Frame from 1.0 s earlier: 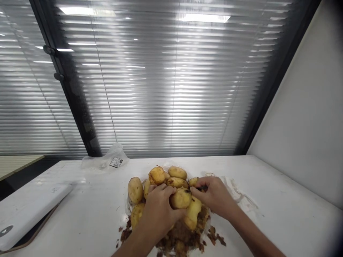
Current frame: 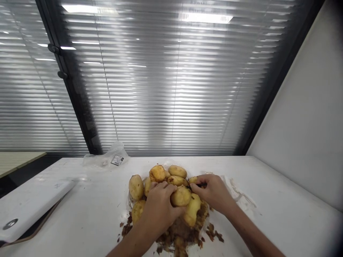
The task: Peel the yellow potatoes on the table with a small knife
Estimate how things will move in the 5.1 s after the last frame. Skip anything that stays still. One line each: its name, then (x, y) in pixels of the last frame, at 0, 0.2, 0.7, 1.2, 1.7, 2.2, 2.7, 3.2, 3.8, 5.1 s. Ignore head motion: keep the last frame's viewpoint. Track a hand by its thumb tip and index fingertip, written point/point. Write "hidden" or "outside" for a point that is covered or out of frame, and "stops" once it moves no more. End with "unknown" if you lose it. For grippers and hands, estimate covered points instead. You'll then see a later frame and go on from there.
small dark knife: (197, 186) (195, 189) (196, 189) (196, 191) (195, 192) (195, 193) (198, 186) (198, 185) (198, 185) (195, 190)

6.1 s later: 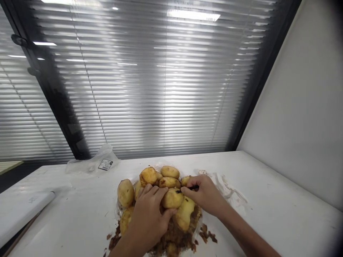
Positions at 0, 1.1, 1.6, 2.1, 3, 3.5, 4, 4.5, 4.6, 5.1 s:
small dark knife: (188, 189) (184, 194) (187, 191) (186, 192) (184, 190) (187, 192) (191, 190) (189, 197) (190, 195) (186, 199)
right hand: (183, 190)/(193, 197) (180, 192)/(191, 198) (180, 192)/(192, 198) (180, 193)/(190, 198) (181, 193)/(191, 196) (183, 192)/(194, 197) (186, 189)/(196, 198) (184, 192)/(192, 204) (185, 192)/(191, 205) (184, 194)/(188, 207)

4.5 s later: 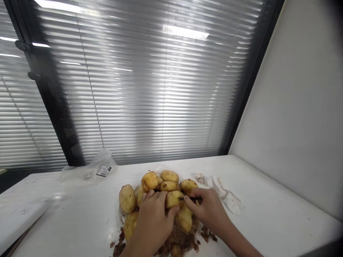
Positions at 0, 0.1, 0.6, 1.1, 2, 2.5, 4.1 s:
small dark knife: (191, 198) (192, 196) (188, 200) (191, 202) (195, 202) (193, 200) (189, 173)
left hand: (174, 205)/(170, 199) (174, 205)/(170, 200) (174, 204)/(170, 200) (173, 205)/(169, 198) (173, 203)/(169, 197) (173, 204)/(169, 197) (177, 212)/(172, 203)
right hand: (186, 193)/(194, 205) (187, 193)/(193, 206) (186, 195)/(191, 208) (188, 196)/(194, 208) (191, 198)/(199, 211) (191, 198)/(198, 211) (186, 171)/(190, 181)

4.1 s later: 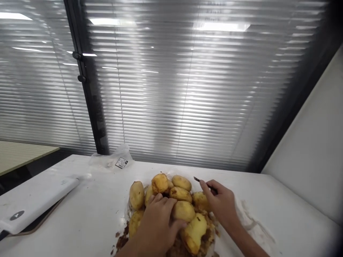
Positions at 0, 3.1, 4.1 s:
small dark knife: (205, 184) (201, 231) (195, 205)
right hand: (202, 182)/(205, 193) (206, 248)/(188, 236) (200, 207)/(197, 212)

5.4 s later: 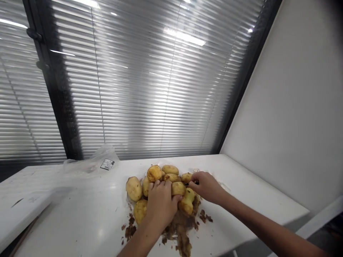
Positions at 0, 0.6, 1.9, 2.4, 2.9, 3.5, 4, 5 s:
small dark knife: (192, 183) (192, 186) (191, 184) (191, 187) (196, 189) (194, 189) (186, 187) (189, 184)
right hand: (191, 184)/(194, 191) (191, 186)/(193, 193) (192, 186)/(197, 191) (194, 188)/(194, 195) (193, 188)/(194, 197) (191, 188)/(193, 198) (187, 186)/(189, 196) (187, 184)/(191, 192)

